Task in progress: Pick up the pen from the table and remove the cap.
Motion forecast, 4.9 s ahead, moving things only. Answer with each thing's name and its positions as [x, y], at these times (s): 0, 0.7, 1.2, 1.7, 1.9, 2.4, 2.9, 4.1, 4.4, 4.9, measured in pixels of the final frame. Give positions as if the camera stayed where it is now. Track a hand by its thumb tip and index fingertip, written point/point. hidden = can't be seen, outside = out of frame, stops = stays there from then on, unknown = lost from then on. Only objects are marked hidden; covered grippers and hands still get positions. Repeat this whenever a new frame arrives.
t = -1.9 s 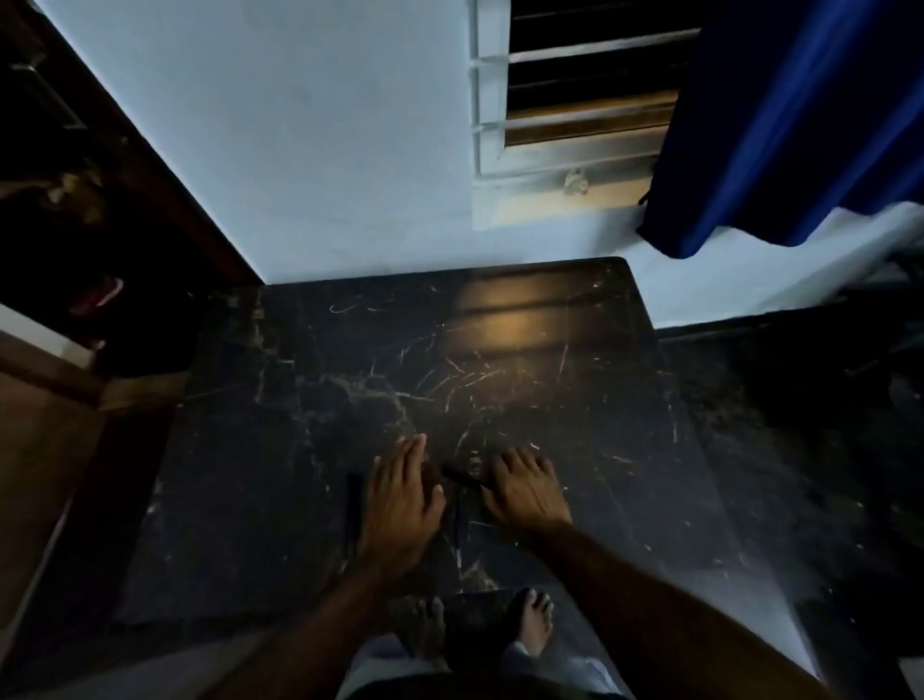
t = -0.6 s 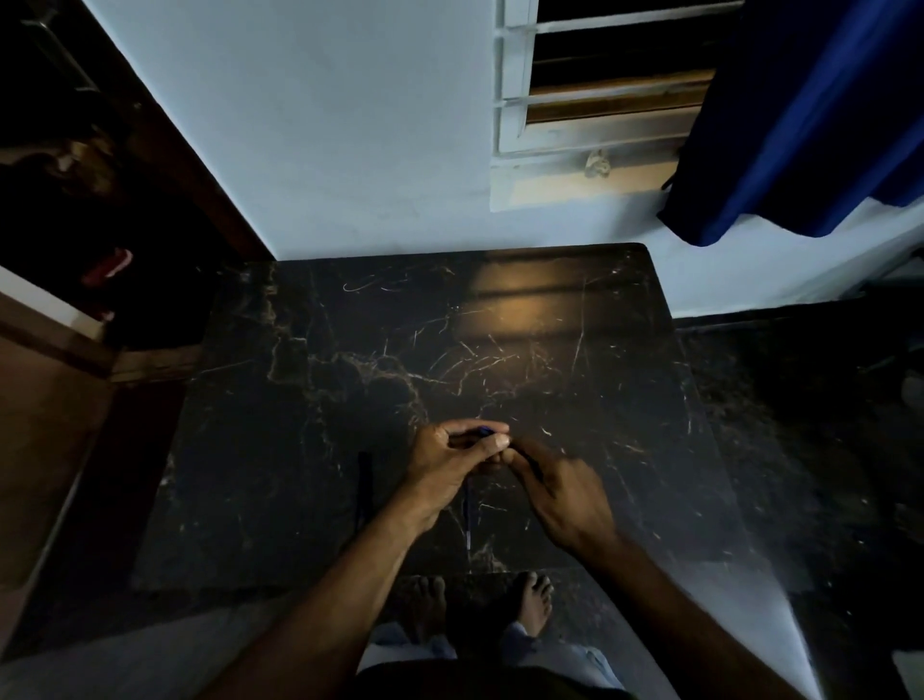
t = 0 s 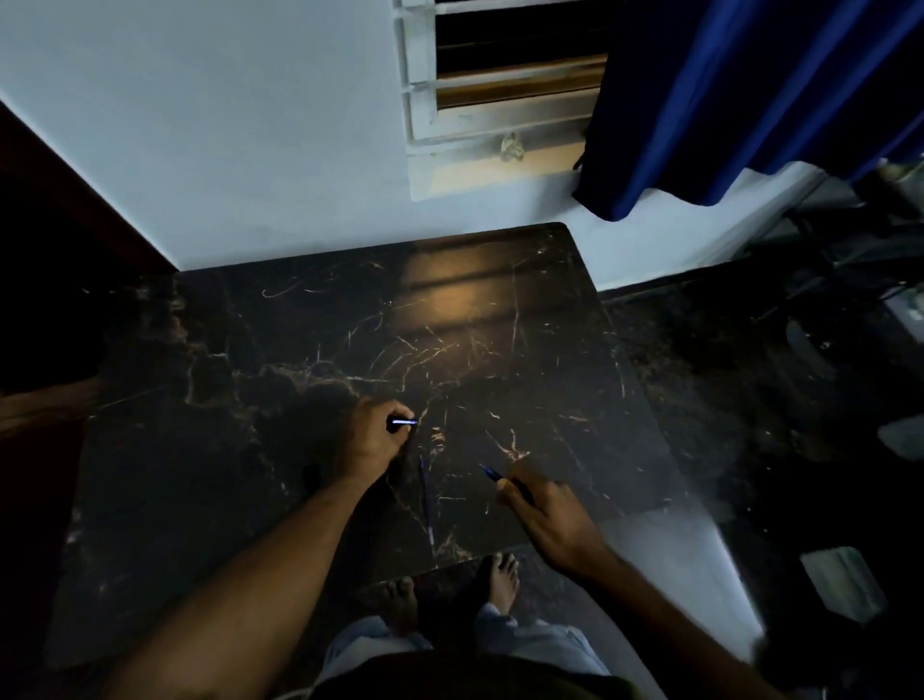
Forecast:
black gel pen with white lettering: [511, 485] [475, 460] [443, 439] [431, 446] [410, 458] [395, 498] [386, 501] [468, 448] [498, 428] [504, 422]
pen grip section with blue tip: [494, 475] [451, 435] [396, 424] [369, 435] [353, 451] [336, 497] [318, 494] [401, 446] [411, 428] [404, 424]
left hand: [405, 431]/[409, 416] [465, 438]/[481, 434] [413, 410]/[414, 443] [375, 437]/[384, 422] [354, 438]/[353, 466] [339, 474]/[336, 529] [306, 458]/[328, 506] [382, 425]/[390, 463] [415, 435]/[412, 424] [422, 424]/[419, 419]
right hand: [503, 480]/[505, 503] [476, 458]/[464, 487] [436, 450]/[424, 428] [446, 450]/[443, 446] [425, 464]/[423, 460] [416, 500]/[413, 492] [403, 505]/[406, 490] [481, 451]/[477, 439] [510, 430]/[498, 424] [476, 411]/[445, 413]

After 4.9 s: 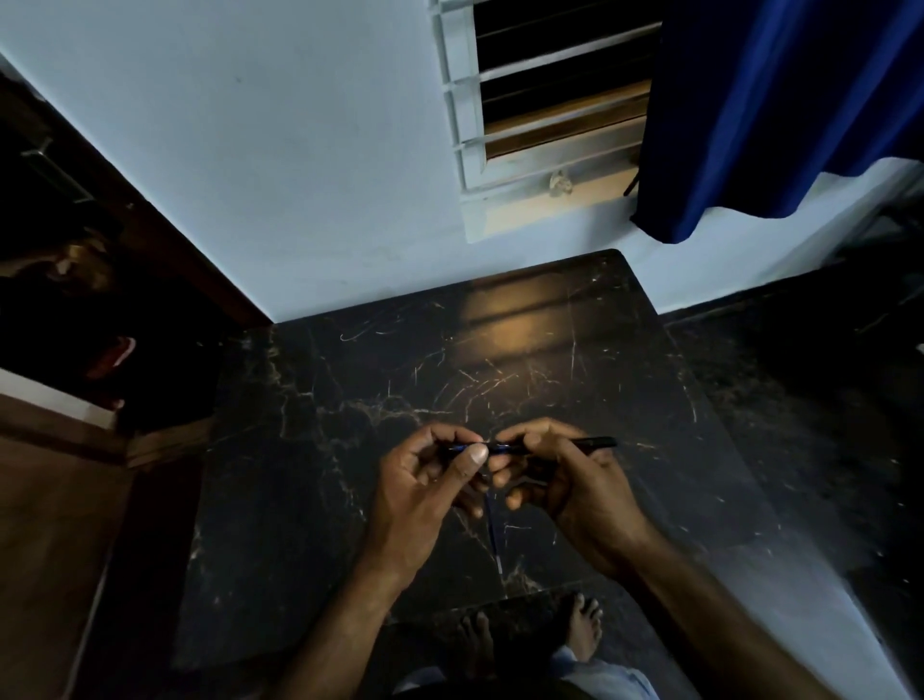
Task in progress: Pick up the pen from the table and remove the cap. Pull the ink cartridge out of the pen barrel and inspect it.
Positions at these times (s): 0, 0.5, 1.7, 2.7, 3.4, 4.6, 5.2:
black gel pen with white lettering: [556, 446] [599, 426] [612, 461] [629, 457] [648, 482] [641, 480] [684, 480]
pen grip section with blue tip: [462, 449] [439, 439] [467, 459] stops
thin blue ink cartridge: hidden [523, 425] [535, 461] [466, 409] [512, 448] stops
thin blue ink cartridge: [494, 531] [494, 531] [494, 531] [494, 531] [494, 531] [493, 539] [527, 472]
left hand: [478, 449]/[476, 445] [440, 446]/[435, 437] [465, 467]/[465, 452] [450, 415]/[450, 407] [489, 442]/[494, 437] [485, 528]/[495, 517] [519, 484]/[515, 473]
right hand: [529, 437]/[500, 438] [562, 421]/[547, 424] [574, 456]/[558, 458] [591, 447]/[574, 445] [606, 471]/[589, 470] [602, 471]/[584, 471] [647, 464]/[637, 468]

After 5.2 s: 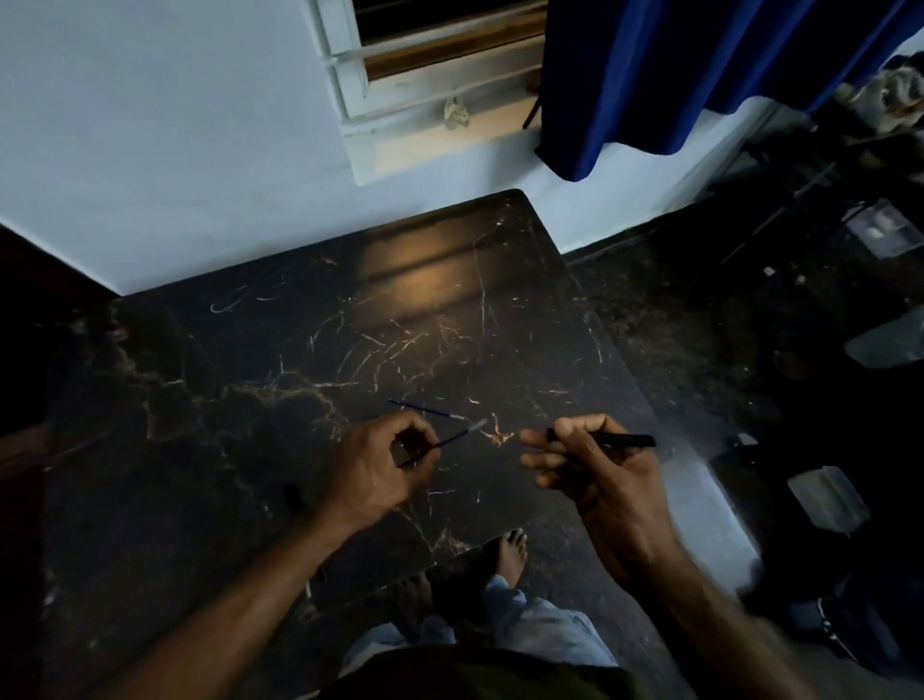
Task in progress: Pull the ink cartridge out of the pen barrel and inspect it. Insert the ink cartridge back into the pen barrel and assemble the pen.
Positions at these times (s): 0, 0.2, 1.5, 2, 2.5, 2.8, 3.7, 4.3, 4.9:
black gel pen with white lettering: [601, 439] [608, 411] [537, 328] [515, 336] [594, 321] [612, 345] [636, 316] [632, 335] [549, 357]
pen grip section with blue tip: [384, 431] [384, 431] [384, 431] [384, 431] [384, 431] [385, 434] [462, 363] [467, 379] [457, 390]
thin blue ink cartridge: [445, 442] [457, 428] [470, 371] [486, 349] [558, 319] [567, 349] [585, 322] [606, 367] hidden
left hand: [437, 457]/[432, 446] [447, 439]/[444, 430] [473, 360]/[461, 339] [424, 322]/[437, 278] [376, 446]/[373, 433] [385, 443]/[373, 433] [454, 376]/[453, 357] [451, 392]/[451, 377] [445, 383]/[452, 399]
right hand: [565, 428]/[555, 431] [578, 405]/[561, 408] [489, 333]/[472, 349] [467, 343]/[448, 351] [553, 326]/[537, 332] [574, 355]/[558, 356] [588, 321]/[571, 322] [569, 350]/[561, 344] [503, 368]/[491, 367]

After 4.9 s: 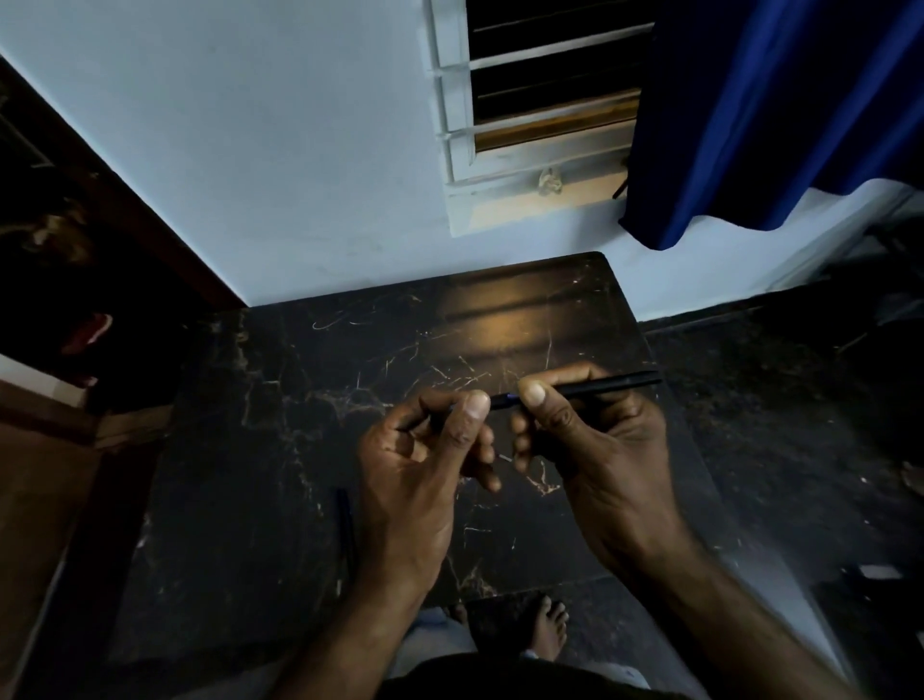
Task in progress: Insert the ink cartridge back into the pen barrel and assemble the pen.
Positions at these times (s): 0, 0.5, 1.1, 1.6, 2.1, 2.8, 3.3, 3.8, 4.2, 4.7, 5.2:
black gel pen with white lettering: [575, 388] [477, 384] [349, 407] [401, 456] [458, 452] [472, 413] [452, 386] [470, 353] [483, 338] [496, 317] [495, 317]
pen grip section with blue tip: [488, 404] [380, 394] [271, 419] [327, 452] [379, 451] [404, 416] [387, 394] [404, 362] [406, 348] [426, 324] [412, 326]
left hand: [478, 395]/[484, 413] [390, 398]/[397, 383] [263, 412]/[298, 402] [300, 434]/[333, 425] [382, 468]/[381, 454] [374, 411]/[401, 404] [361, 377]/[386, 397] [378, 350]/[397, 369] [402, 345]/[415, 342] [391, 296]/[425, 346] [429, 310]/[440, 349]
right hand: [531, 390]/[522, 391] [435, 390]/[430, 390] [283, 414]/[306, 423] [343, 455]/[348, 457] [432, 437]/[416, 464] [449, 412]/[437, 420] [431, 384]/[426, 395] [449, 355]/[444, 363] [458, 333]/[457, 345] [473, 315]/[471, 324] [478, 316]/[473, 323]

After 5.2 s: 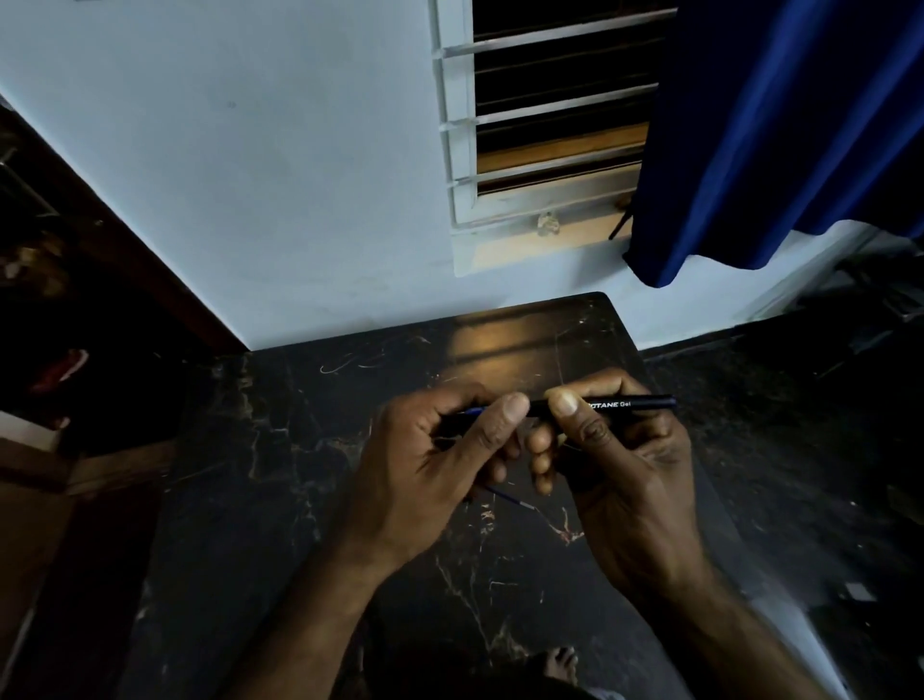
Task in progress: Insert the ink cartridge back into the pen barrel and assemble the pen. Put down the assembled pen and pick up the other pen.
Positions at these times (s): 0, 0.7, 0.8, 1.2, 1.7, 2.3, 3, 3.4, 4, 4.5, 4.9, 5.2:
black gel pen with white lettering: [577, 406] [598, 422] [613, 426] [643, 451] [654, 430] [596, 428] [538, 431] [515, 432] [505, 476] stops
black pen cap with blue clip: hidden [461, 497] [461, 497] [458, 494] [483, 421] [460, 430] [456, 405] [454, 395] [484, 464] stops
pen grip section with blue tip: [488, 411] [532, 416] [545, 419] [571, 442] [578, 423] [524, 428] hidden hidden hidden hidden hidden hidden
black pen cap with blue clip: hidden hidden hidden hidden hidden hidden [359, 561] [359, 561] [359, 561] [359, 561] [355, 547] [351, 535]
left hand: [511, 399]/[520, 436] [485, 419]/[498, 418] [471, 460]/[479, 450] [455, 501]/[459, 485] [484, 435]/[483, 406] [474, 431]/[472, 399] unknown
right hand: [558, 403]/[552, 410] [580, 414]/[574, 417] [597, 420]/[590, 424] [626, 441]/[626, 448] [651, 424]/[635, 427] [613, 411]/[604, 418] unknown

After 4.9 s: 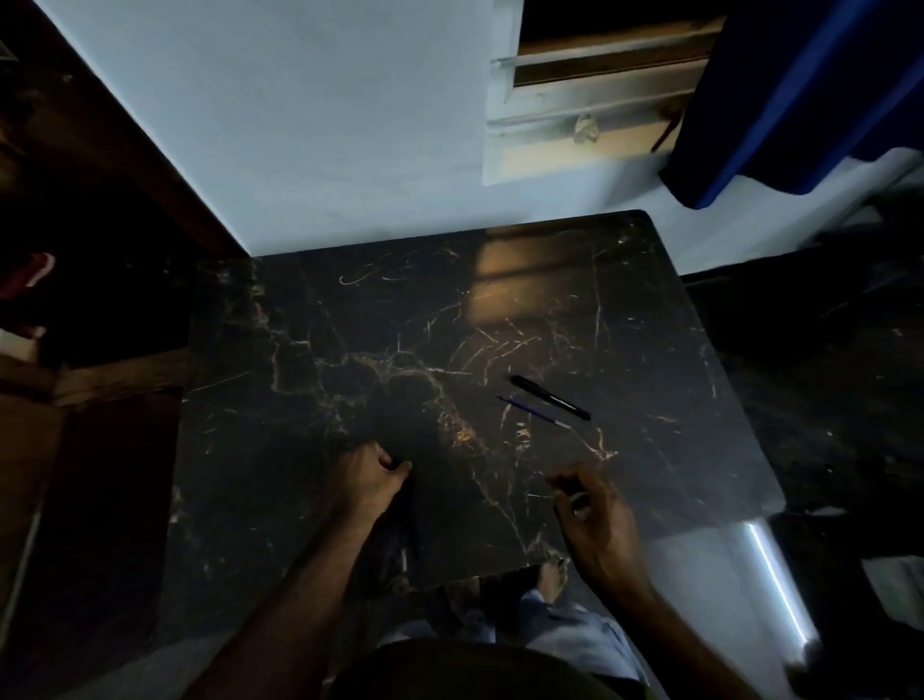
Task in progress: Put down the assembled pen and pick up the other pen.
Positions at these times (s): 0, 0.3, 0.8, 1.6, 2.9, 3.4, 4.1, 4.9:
black pen: [407, 512] [399, 507] [424, 465] [379, 484] [235, 474] [332, 483] [899, 423] [555, 407]
black pen cap with blue clip: [398, 459] [397, 448] [397, 425] [353, 428] [218, 477] [306, 448] [528, 350] [399, 439]
thin blue ink cartridge: [401, 540] [401, 540] [401, 540] [401, 540] [375, 465] [390, 489] stops
left hand: [408, 462]/[387, 471] [406, 457]/[388, 480] [386, 408]/[388, 416] [342, 434]/[339, 409] [204, 485]/[205, 469] [303, 451]/[304, 430] [557, 337]/[578, 337] [409, 443]/[407, 439]
right hand: [556, 495]/[547, 482] [535, 495]/[525, 484] [498, 490]/[493, 477] [472, 498]/[477, 499] [377, 470]/[394, 457] [385, 455]/[377, 435] [626, 342]/[600, 343] [554, 405]/[553, 409]

